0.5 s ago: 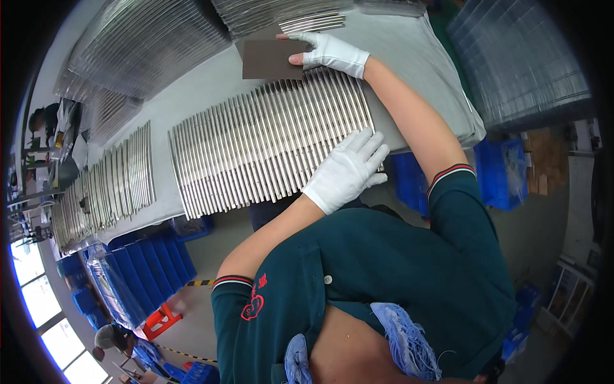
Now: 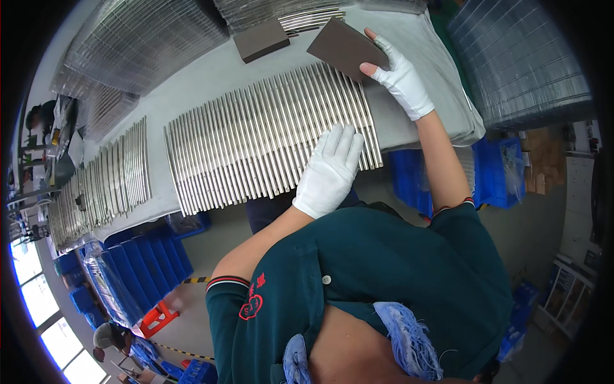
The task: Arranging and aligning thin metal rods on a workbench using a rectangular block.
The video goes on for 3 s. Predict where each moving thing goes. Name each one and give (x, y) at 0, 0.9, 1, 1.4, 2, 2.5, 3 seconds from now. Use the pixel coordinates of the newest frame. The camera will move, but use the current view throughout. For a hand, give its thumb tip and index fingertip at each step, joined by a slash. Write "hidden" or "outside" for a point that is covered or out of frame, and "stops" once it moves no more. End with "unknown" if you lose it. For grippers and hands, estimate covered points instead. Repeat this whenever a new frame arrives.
dark brown rectangular block: (345, 50) (330, 95) (323, 80) (273, 49) (289, 43) (321, 18) (361, 14)
bunch of thin metal rods: (353, 113) (356, 117) (356, 115) (352, 111) (351, 106) (351, 110) (368, 106)
left hand: (350, 162)/(357, 135) (365, 174)/(361, 155) (363, 175)/(360, 154) (368, 183)/(367, 144) (383, 178)/(390, 146) (367, 174)/(372, 138) (380, 186)/(406, 153)
right hand: (358, 64)/(364, 31) (353, 99)/(332, 75) (344, 89)/(327, 59) (288, 50)/(280, 27) (304, 44)/(297, 28) (338, 29)/(343, 6) (366, 17)/outside

